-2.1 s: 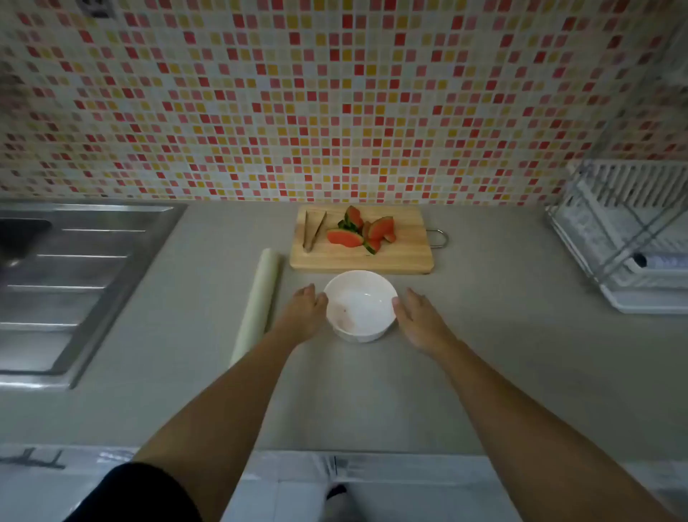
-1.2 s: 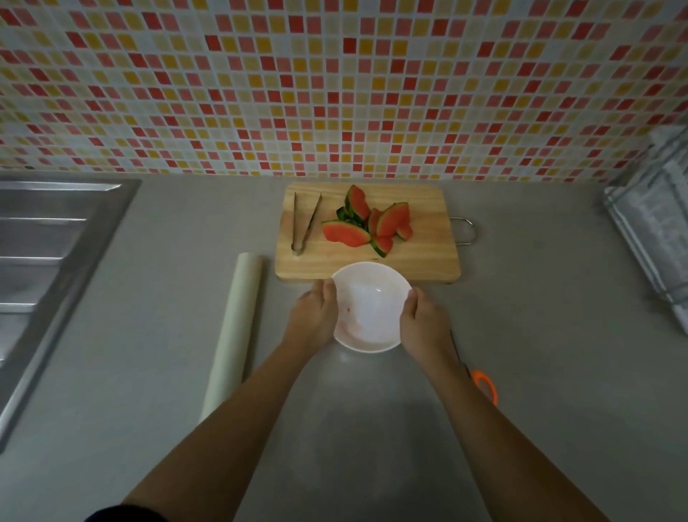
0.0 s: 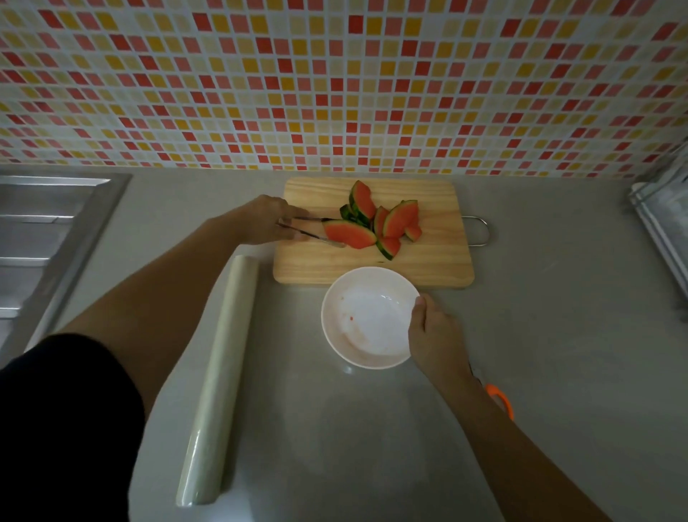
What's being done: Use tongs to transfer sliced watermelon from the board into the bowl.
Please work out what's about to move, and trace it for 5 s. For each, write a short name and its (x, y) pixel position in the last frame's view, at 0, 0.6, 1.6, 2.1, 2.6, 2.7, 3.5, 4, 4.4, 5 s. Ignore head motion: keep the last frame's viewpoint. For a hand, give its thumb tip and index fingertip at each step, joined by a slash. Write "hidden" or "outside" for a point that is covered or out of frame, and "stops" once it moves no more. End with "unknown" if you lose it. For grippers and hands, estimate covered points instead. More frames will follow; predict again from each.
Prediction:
metal tongs: (306, 228) (305, 237) (330, 290) (337, 235) (363, 237) (365, 234) (294, 288) (316, 288) (336, 217) (342, 213)
watermelon slice: (349, 234) (344, 238) (374, 325) (385, 331) stops
watermelon slice: (400, 217) (400, 217) (400, 217) (400, 217) (400, 217) (407, 215) (363, 297) (370, 312) stops
left hand: (299, 235)/(306, 215) (294, 242)/(295, 234) (318, 286)/(327, 285) (325, 235)/(316, 242) (360, 241)/(350, 249) (361, 239)/(351, 245) (273, 289)/(267, 297) (294, 272)/(285, 275) (324, 224)/(319, 232) (337, 214)/(335, 226)
right hand: (420, 299)/(412, 302) (421, 298)/(411, 298) (420, 293)/(408, 301) (412, 285)/(401, 292) (412, 285)/(402, 289) (412, 283)/(403, 289) (413, 284)/(399, 287) (414, 284)/(403, 301) stops

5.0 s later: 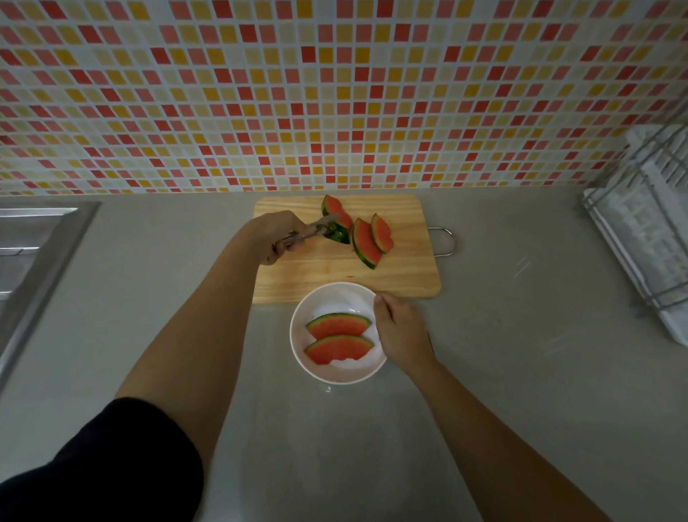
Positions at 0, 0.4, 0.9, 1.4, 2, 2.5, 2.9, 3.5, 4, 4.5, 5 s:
metal tongs: (308, 230) (309, 229) (308, 214) (303, 209) (335, 330) (315, 240) (335, 253) (369, 243) (326, 247) (332, 248) (334, 250)
watermelon slice: (337, 211) (340, 209) (340, 211) (337, 204) (343, 360) (345, 354) stops
watermelon slice: (382, 232) (382, 232) (382, 232) (382, 232) (382, 232) (382, 232) (382, 232) (382, 232) (352, 238) (352, 239) (358, 246)
watermelon slice: (365, 242) (365, 242) (365, 242) (365, 242) (365, 242) (365, 242) (365, 242) (365, 242) (332, 240) stops
left hand: (304, 232)/(302, 244) (305, 234)/(305, 239) (301, 215)/(300, 222) (294, 215)/(298, 222) (323, 322)/(305, 319) (307, 243)/(299, 250) (329, 254)/(325, 268) (370, 242)/(361, 233) (317, 242)/(315, 235) (332, 249)/(318, 261) (327, 257)/(334, 235)

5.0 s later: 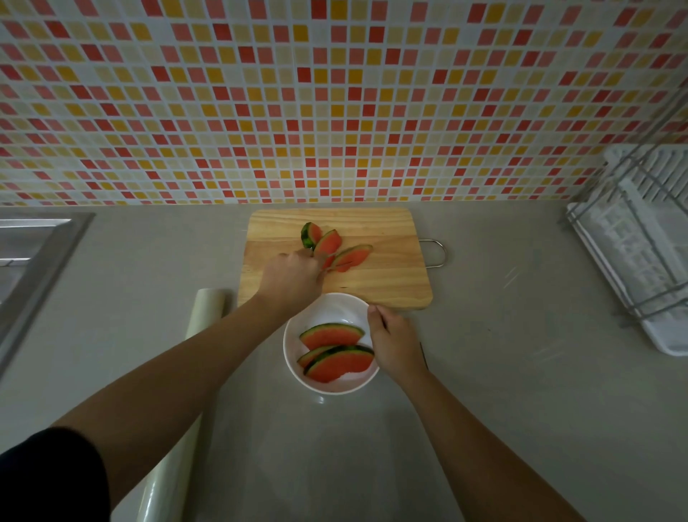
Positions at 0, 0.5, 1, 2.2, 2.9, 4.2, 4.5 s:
metal tongs: (328, 262) (323, 263) (320, 266) (318, 274) (305, 348) (312, 259) (303, 258)
watermelon slice: (351, 257) (350, 263) (352, 271) (350, 267) (335, 368) (337, 375) (337, 375)
left hand: (321, 268)/(328, 247) (321, 264)/(323, 249) (318, 272)/(317, 254) (311, 280)/(307, 282) (285, 346)/(292, 347) (319, 258)/(296, 272) (295, 263)/(293, 268)

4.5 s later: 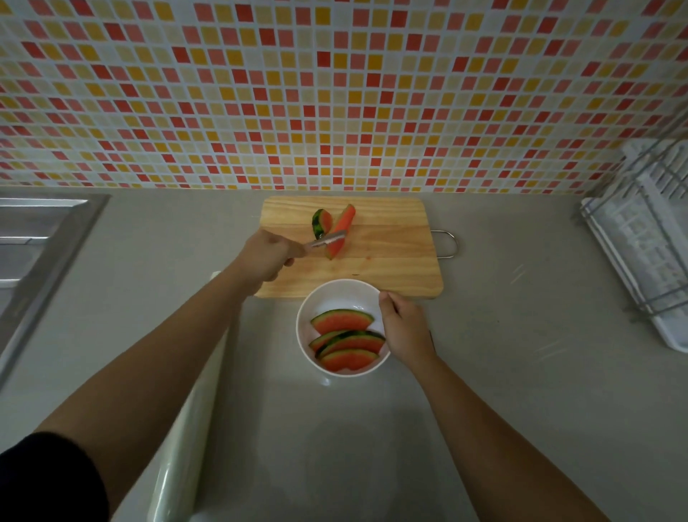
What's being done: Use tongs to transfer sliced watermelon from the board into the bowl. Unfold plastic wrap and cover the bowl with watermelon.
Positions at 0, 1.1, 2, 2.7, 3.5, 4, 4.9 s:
white bowl: (345, 327) (345, 328) (345, 328) (344, 327) (344, 327) (347, 357) (348, 386)
metal tongs: (317, 243) (301, 238) (300, 312) (284, 228) (289, 231) (289, 242) (289, 242)
watermelon slice: (340, 230) (361, 354) stops
small watermelon slice with dark rind: (321, 223) (321, 223) (344, 318) (353, 341) stops
left hand: (309, 249)/(306, 253) (305, 238)/(292, 258) (295, 321)/(305, 301) (285, 238)/(276, 245) (289, 239)/(268, 232) (293, 317)/(299, 346) (184, 328)/(182, 326)
right hand: (383, 293)/(372, 307) (386, 292)/(372, 303) (386, 292)/(371, 307) (387, 293)/(373, 308) (386, 292)/(371, 304) (392, 319)/(377, 335) (395, 343)/(385, 367)

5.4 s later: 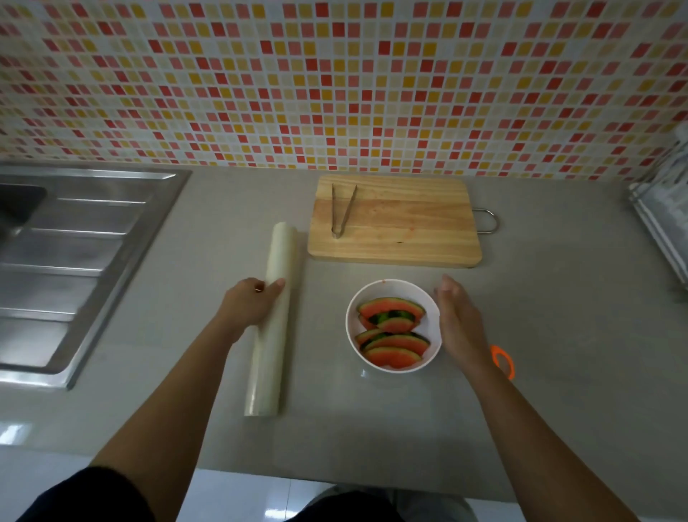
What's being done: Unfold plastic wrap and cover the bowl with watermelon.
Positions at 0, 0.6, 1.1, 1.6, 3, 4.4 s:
roll of plastic wrap: (273, 316) (372, 251) (404, 279) (402, 287) (383, 300) (389, 300)
left hand: (282, 278)/(269, 300) (373, 206)/(355, 220) (399, 230)/(386, 242) (393, 237)/(391, 247) (386, 255)/(369, 226) (389, 246)/(399, 244)
right hand: (440, 288)/(438, 279) (387, 335)/(390, 317) (440, 283)/(440, 275) (424, 212)/(426, 203) (417, 187)/(413, 199) (448, 243)/(444, 256)

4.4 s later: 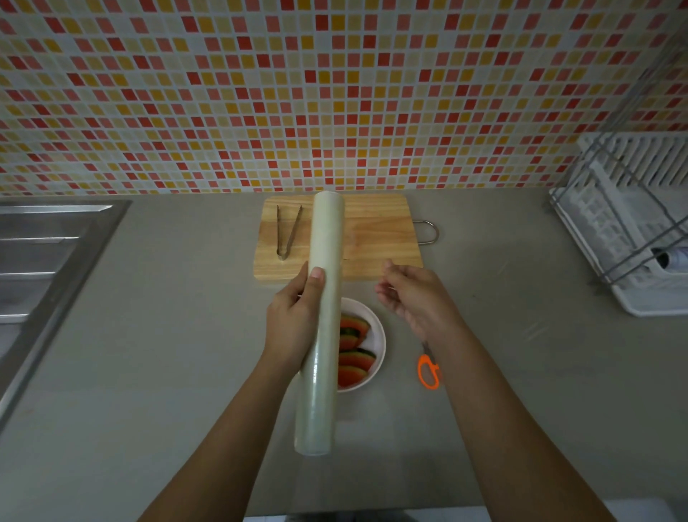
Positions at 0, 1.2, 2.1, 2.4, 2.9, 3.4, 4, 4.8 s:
roll of plastic wrap: (321, 322) (331, 316) (335, 309) (335, 304) (335, 294) (335, 287) (337, 275) (340, 265)
left hand: (318, 269)/(330, 266) (328, 265)/(338, 261) (330, 260)/(328, 262) (328, 254)/(332, 264) (328, 247)/(332, 257) (328, 243)/(329, 250) (327, 235)/(329, 252) (340, 259)/(339, 262)
right hand: (379, 260)/(376, 273) (374, 272)/(372, 285) (355, 269)/(357, 286) (363, 278)/(364, 284) (362, 288)/(361, 296) (355, 300)/(355, 312) (354, 308)/(357, 318) (376, 294)/(374, 306)

